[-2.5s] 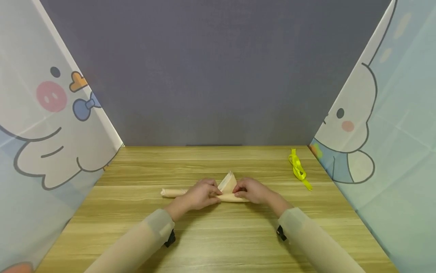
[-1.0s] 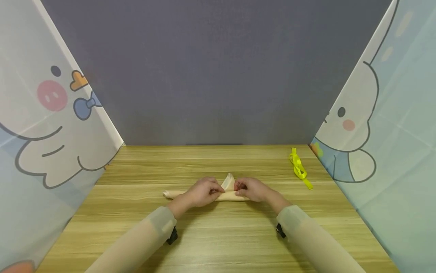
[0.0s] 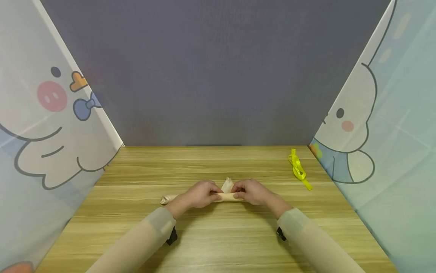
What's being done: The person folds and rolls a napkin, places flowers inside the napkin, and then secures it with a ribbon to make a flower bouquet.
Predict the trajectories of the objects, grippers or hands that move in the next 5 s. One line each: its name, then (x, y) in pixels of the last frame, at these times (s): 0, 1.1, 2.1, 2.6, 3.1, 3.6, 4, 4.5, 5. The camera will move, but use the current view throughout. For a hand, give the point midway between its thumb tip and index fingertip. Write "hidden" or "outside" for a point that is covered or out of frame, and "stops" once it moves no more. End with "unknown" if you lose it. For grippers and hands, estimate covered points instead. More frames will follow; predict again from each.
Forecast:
right hand: (233, 199) (233, 197) (233, 197) (232, 201) (233, 203) (234, 199) (234, 198) (235, 201) (233, 209)

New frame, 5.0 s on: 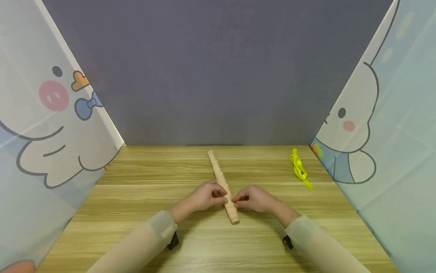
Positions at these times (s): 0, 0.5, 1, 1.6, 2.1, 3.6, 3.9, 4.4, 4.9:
yellow ribbon: (299, 168) (299, 168) (299, 168) (299, 168) (299, 168) (292, 166) (275, 157) (259, 152) (243, 161)
left hand: (226, 202) (225, 209) (226, 208) (227, 206) (227, 206) (227, 206) (227, 206) (227, 205) (231, 168)
right hand: (233, 209) (232, 216) (233, 218) (237, 215) (276, 182) (298, 165) (285, 155) (266, 148) (248, 158)

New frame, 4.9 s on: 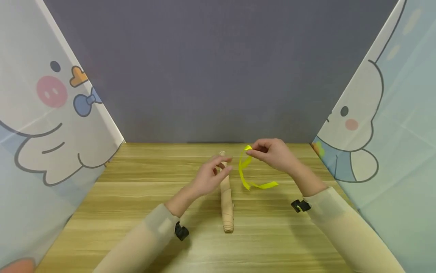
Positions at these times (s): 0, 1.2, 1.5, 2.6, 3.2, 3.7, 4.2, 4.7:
yellow ribbon: (246, 160) (237, 159) (235, 160) (233, 169) (233, 168) (233, 168) (233, 171) (233, 174)
left hand: (233, 166) (232, 160) (229, 160) (210, 170) (210, 168) (213, 170) (213, 170) (212, 175)
right hand: (250, 156) (239, 167) (241, 165) (250, 174) (252, 171) (253, 169) (251, 174) (251, 176)

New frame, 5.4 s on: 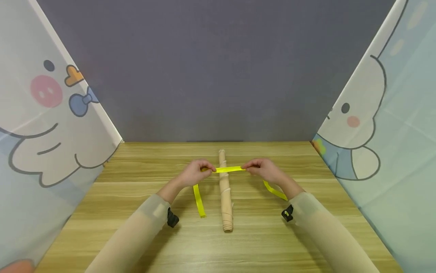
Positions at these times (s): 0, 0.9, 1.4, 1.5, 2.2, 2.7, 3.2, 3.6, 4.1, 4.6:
yellow ribbon: (230, 169) (223, 154) (222, 148) (223, 150) (231, 160) (231, 162) (230, 165) (230, 169) (233, 170) (232, 173)
left hand: (212, 174) (207, 156) (213, 154) (216, 157) (221, 168) (221, 171) (222, 174) (222, 178) (222, 179) (221, 183)
right hand: (245, 171) (236, 155) (228, 153) (226, 155) (225, 165) (225, 169) (224, 172) (224, 174) (226, 179) (226, 182)

